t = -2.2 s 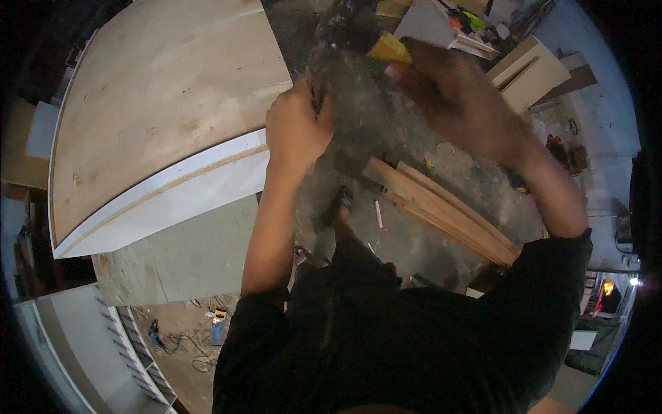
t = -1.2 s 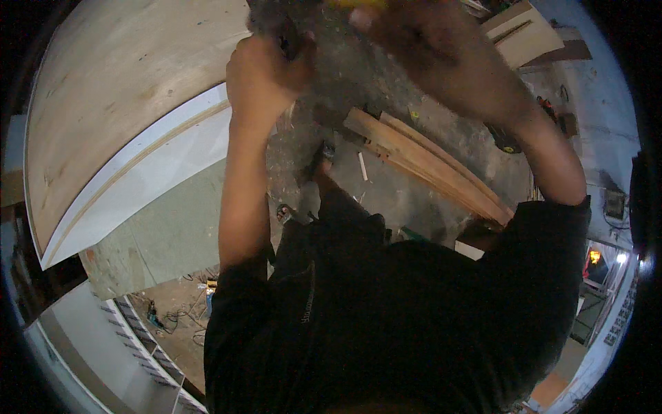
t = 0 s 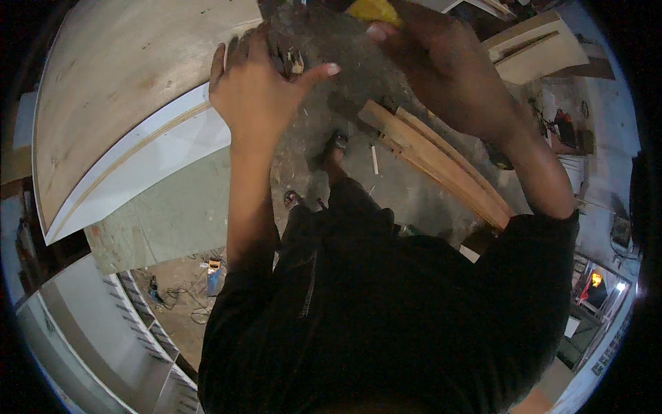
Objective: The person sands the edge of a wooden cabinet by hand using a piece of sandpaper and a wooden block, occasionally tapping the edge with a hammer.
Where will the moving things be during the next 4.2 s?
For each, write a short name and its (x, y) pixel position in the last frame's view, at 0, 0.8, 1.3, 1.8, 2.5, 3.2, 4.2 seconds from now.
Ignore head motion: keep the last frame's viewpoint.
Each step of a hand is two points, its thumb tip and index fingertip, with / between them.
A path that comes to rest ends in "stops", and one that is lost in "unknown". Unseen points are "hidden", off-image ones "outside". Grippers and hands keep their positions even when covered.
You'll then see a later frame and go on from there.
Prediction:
claw hammer with yellow and black handle: (374, 12) (402, 46) (350, 26) (379, 14) (393, 29) (403, 28) (366, 22)
flat slotted metal plane blade: (281, 57) (281, 41) (274, 40) (273, 32) outside hidden outside
left hand: (333, 64)/(274, 38) (280, 33)/(270, 39) (268, 36)/(252, 30) (254, 30)/(256, 30) outside/(244, 14) outside/(262, 4) outside/(305, 11)
right hand: (378, 36)/(396, 27) (400, 46)/(399, 62) (350, 29)/(353, 45) (376, 14)/(377, 31) (393, 30)/(392, 46) (400, 28)/(400, 45) (366, 22)/(365, 37)

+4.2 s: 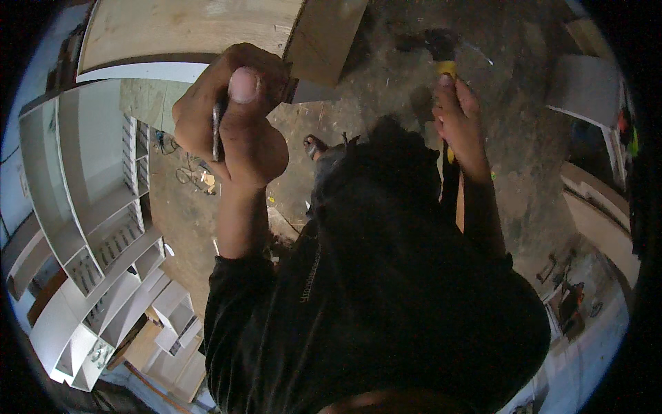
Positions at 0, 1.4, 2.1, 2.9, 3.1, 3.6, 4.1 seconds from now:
claw hammer with yellow and black handle: (446, 75) (447, 131) (474, 138) (352, 98) (341, 93) (331, 95) (337, 91)
flat slotted metal plane blade: (217, 129) hidden (88, 122) (213, 113) (211, 121) stops
left hand: (243, 74)/(275, 76) outside (23, 168)/(43, 150) (227, 102)/(189, 107) (265, 120)/(191, 86) (310, 108)/(262, 54) (304, 97)/(263, 50)
right hand: (442, 77)/(433, 88) (446, 123)/(436, 139) (468, 135)/(459, 147) (355, 98)/(379, 72) (345, 92)/(366, 74) (344, 88)/(363, 77) (345, 87)/(373, 69)

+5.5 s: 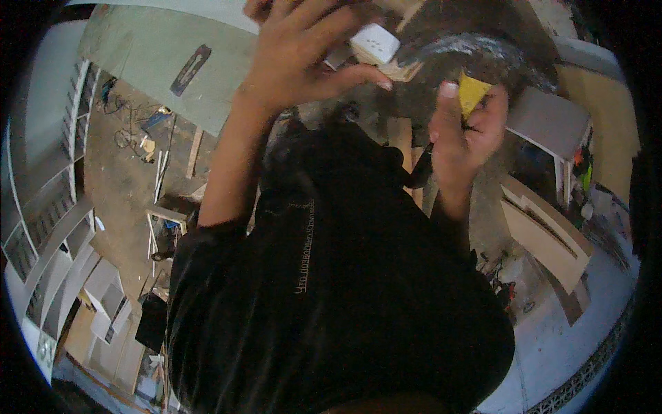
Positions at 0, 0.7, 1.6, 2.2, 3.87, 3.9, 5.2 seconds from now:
claw hammer with yellow and black handle: (472, 93) (490, 112) (184, 76) (198, 91) stops
left hand: (382, 79)/(371, 13) (229, 92)/(220, 73) (159, 78)/(156, 64) (366, 66)/(415, 9) (327, 56)/(360, 46) (328, 56)/(359, 47) (314, 32)/(331, 24)
right hand: (444, 86)/(456, 78) (460, 108)/(492, 89) (195, 85)/(202, 78) (362, 50)/(402, 24) (383, 81)/(405, 60) (384, 80)/(406, 60) (329, 104)/(359, 73)

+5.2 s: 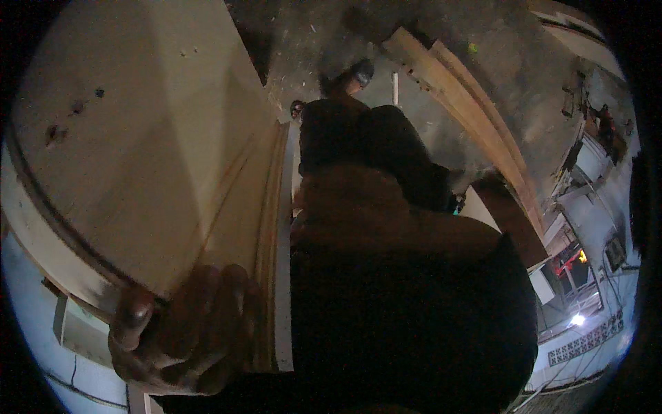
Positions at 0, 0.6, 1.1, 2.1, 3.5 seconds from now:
flat slotted metal plane blade: (176, 246) (176, 246) (176, 246) hidden (256, 193)
left hand: (227, 324)/(219, 301) (216, 329)/(197, 305) (239, 322)/(208, 300) (269, 296)/(199, 281) (240, 290)/(196, 258)
right hand: (306, 230)/(292, 200) (283, 187)/(269, 171) (290, 211)/(301, 186) (178, 219)/(162, 221) (281, 275)/(282, 261)

